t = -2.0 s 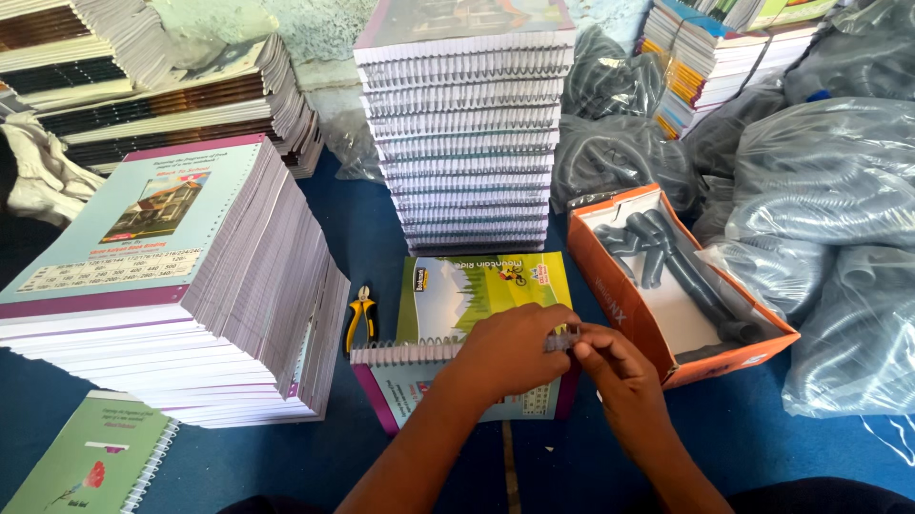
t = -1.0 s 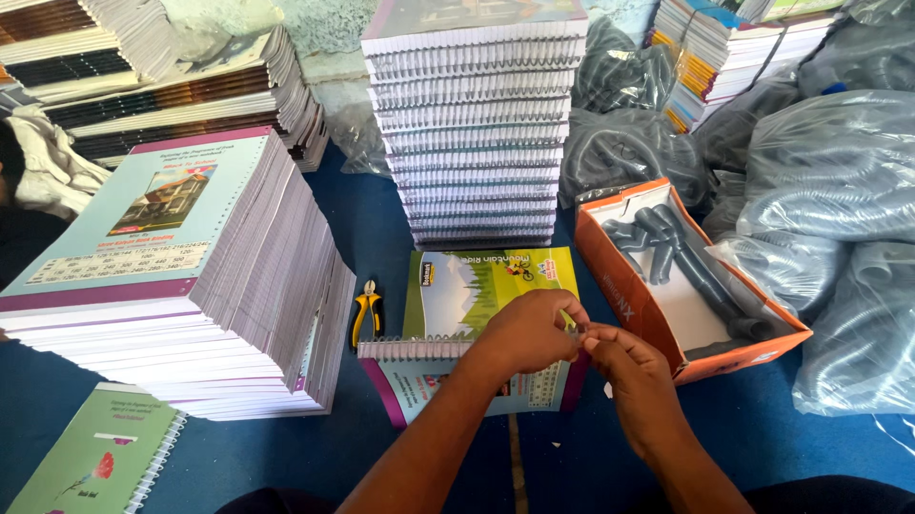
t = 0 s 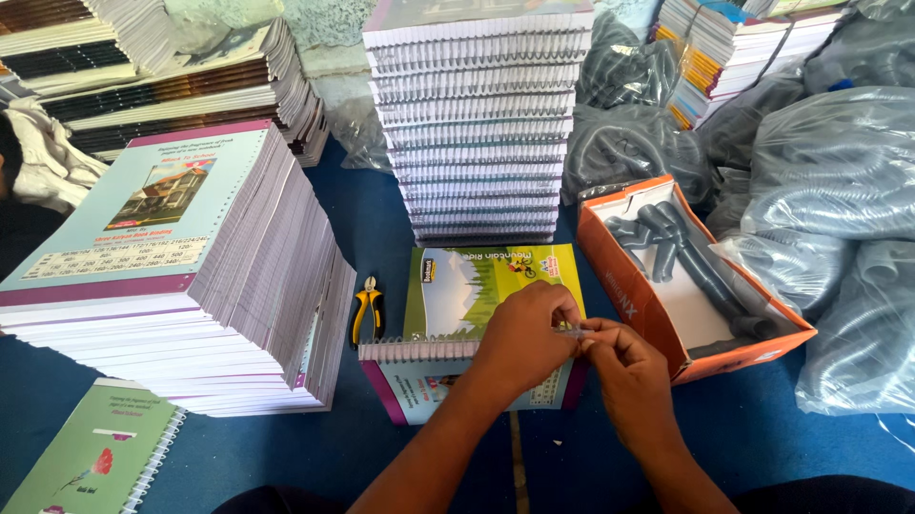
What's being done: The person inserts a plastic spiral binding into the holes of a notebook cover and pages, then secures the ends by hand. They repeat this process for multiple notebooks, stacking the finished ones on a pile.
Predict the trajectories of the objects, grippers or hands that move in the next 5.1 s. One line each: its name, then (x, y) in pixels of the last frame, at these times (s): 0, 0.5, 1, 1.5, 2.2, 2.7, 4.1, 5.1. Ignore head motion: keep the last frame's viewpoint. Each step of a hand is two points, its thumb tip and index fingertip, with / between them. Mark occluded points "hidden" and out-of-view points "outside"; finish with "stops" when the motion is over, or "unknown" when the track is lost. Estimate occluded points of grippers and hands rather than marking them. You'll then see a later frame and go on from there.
spiral-bound notebook with purple-edged house cover: (463, 377) (464, 376) (465, 379) (469, 373) (468, 373) (467, 376) (481, 380) (419, 416)
left hand: (578, 340)/(570, 323) (574, 335)/(577, 312) (580, 348)/(585, 331) (574, 345)/(578, 313) (575, 350)/(588, 308) (577, 358)/(578, 330) (503, 373)/(489, 321) (441, 360)/(353, 270)
right hand: (591, 341)/(578, 346) (598, 332)/(581, 326) (607, 329)/(592, 326) (609, 324)/(596, 325) (611, 327)/(593, 326) (609, 331)/(593, 333) (549, 390)/(546, 375) outside/(484, 439)

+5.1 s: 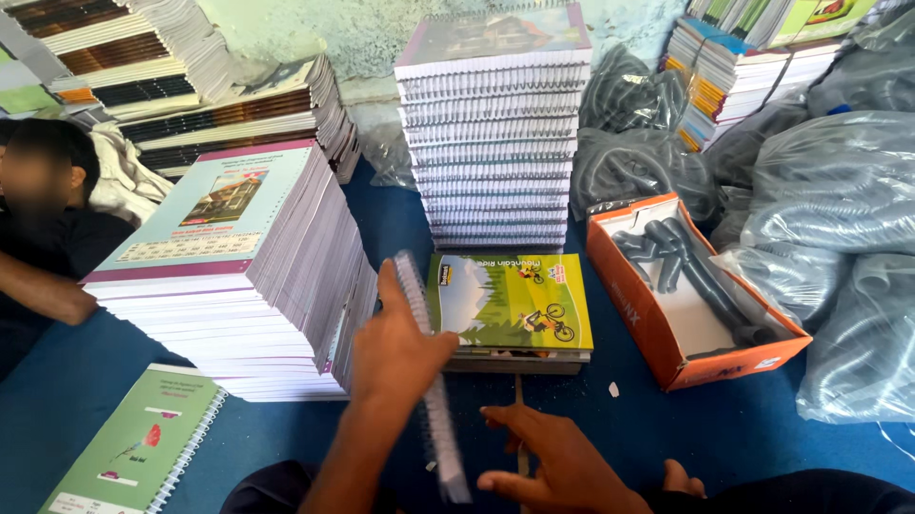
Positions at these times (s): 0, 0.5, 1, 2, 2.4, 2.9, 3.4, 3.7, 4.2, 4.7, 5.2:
spiral-bound notebook with purple-edged house cover: (429, 385) (436, 344) (476, 358) (462, 355) (463, 356) (462, 354) (460, 360) (462, 363) (471, 372) (466, 397) (466, 387)
left hand: (449, 338)/(376, 261) (425, 327)/(424, 217) (464, 338)/(482, 279) (565, 340)/(563, 310) (570, 333)/(569, 315) (565, 325)/(553, 315) (570, 335)/(570, 324) (571, 333)/(570, 323) (575, 338)/(574, 331) (565, 346)/(564, 328) (557, 340)/(560, 332)
right hand: (482, 483)/(486, 410) (524, 410)/(531, 380) (564, 362)/(561, 350) (581, 342)/(573, 330) (589, 336)/(575, 329) (584, 339)/(572, 331) (583, 344)/(570, 342) (585, 341)/(574, 349) (592, 336)/(578, 338) (583, 335)/(571, 341) (585, 327)/(570, 330)

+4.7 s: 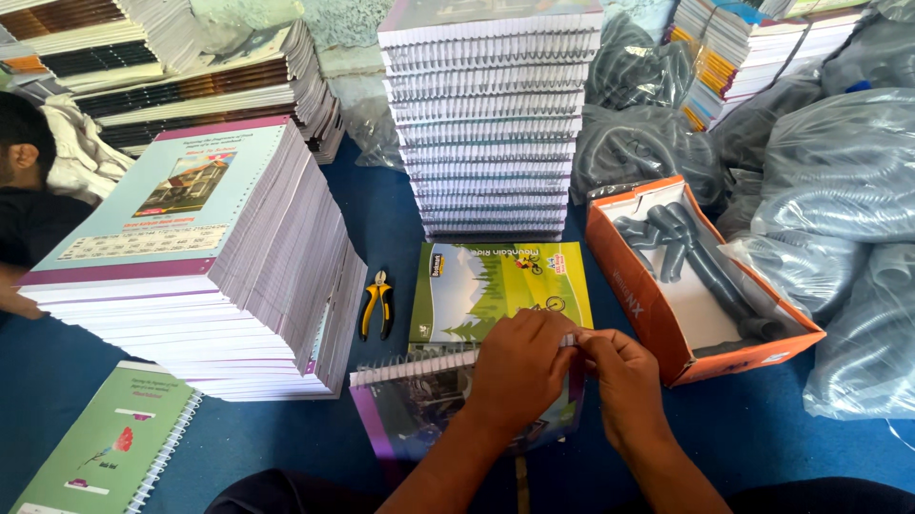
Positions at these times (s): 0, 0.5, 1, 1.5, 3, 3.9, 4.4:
spiral-bound notebook with purple-edged house cover: (460, 405) (460, 396) (460, 396) (459, 388) (484, 359) (494, 278) (471, 271)
left hand: (570, 353)/(570, 332) (563, 347)/(566, 338) (570, 349)/(565, 321) (563, 341)/(555, 317) (398, 356)/(390, 327) (415, 282)/(405, 266) (414, 280)/(407, 263)
right hand: (587, 336)/(575, 342) (591, 327)/(574, 331) (589, 325)/(573, 333) (579, 332)/(570, 314) (579, 338)/(583, 318) (567, 279)/(582, 262) (469, 245)/(462, 197)

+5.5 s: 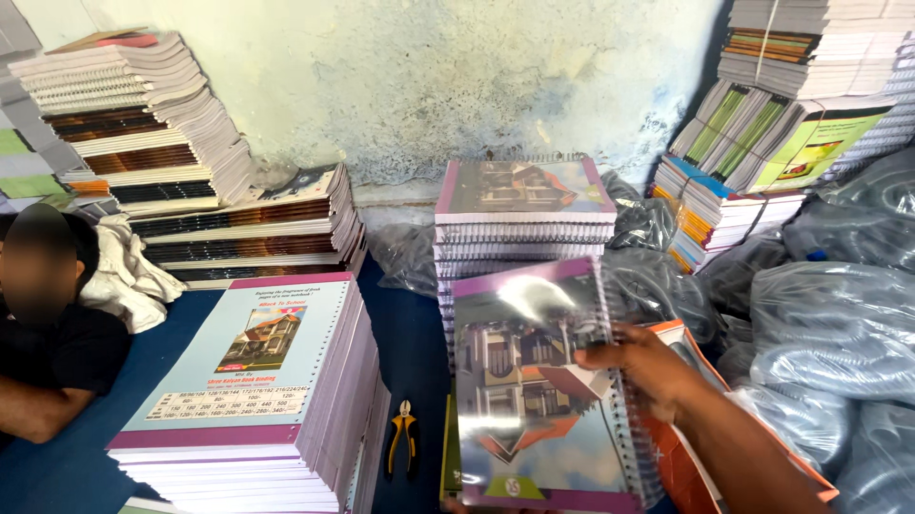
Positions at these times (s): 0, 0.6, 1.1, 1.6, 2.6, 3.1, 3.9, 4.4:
spiral-bound notebook with purple-edged house cover: (540, 385) (562, 424) (542, 444) (550, 427) (520, 169) (521, 175) (520, 177) (527, 180)
left hand: (505, 468)/(493, 451) (508, 483)/(490, 447) (482, 485)/(474, 455) (462, 441)/(462, 422) (447, 165)/(445, 164) (451, 176)/(449, 175) (446, 186)/(451, 190) (408, 191)/(426, 201)
right hand: (584, 358)/(582, 347) (605, 433)/(607, 410) (659, 420)/(636, 435) (642, 432)/(628, 423) (600, 182)/(591, 186) (593, 183)/(593, 191) (600, 194)/(590, 206) (631, 175)/(598, 206)

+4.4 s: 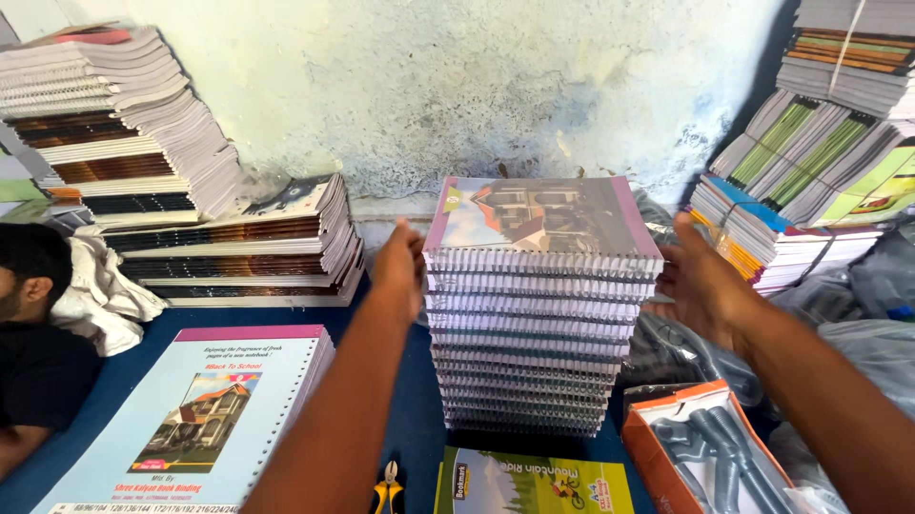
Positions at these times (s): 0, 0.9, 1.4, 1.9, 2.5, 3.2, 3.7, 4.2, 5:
left hand: (403, 223)/(425, 233) outside (479, 506)/(475, 478) (312, 431)/(270, 380) (293, 455)/(257, 411) (291, 429)/(306, 387) (286, 473)/(298, 416) (279, 468)/(300, 408) (288, 445)/(296, 418)
right hand: (683, 222)/(636, 254) outside outside outside outside stops

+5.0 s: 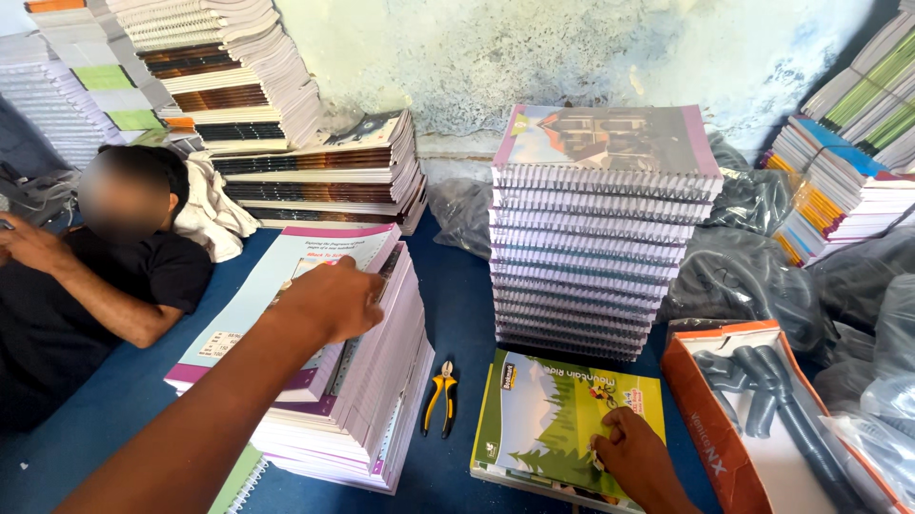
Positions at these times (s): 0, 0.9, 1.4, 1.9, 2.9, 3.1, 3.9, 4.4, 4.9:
unbound punched notebook with purple-edged house cover: (292, 303) (278, 294) (303, 219) (481, 264) (550, 419) (555, 429) (591, 437) (604, 389) (602, 398)
left hand: (369, 310)/(374, 295) (337, 277)/(337, 264) (317, 221)/(328, 195) (464, 238)/(495, 222) (507, 437)/(435, 399) (511, 458)/(460, 421) (498, 425)/(504, 419) (504, 404)/(505, 384) (511, 397)/(503, 372)
right hand: (594, 441)/(606, 428) (596, 443)/(607, 429) (598, 439)/(608, 424) (595, 425)/(575, 447) (613, 478)/(631, 436) (625, 475)/(633, 438) (667, 436)/(661, 414) (673, 421)/(673, 402) (697, 421)/(692, 400)

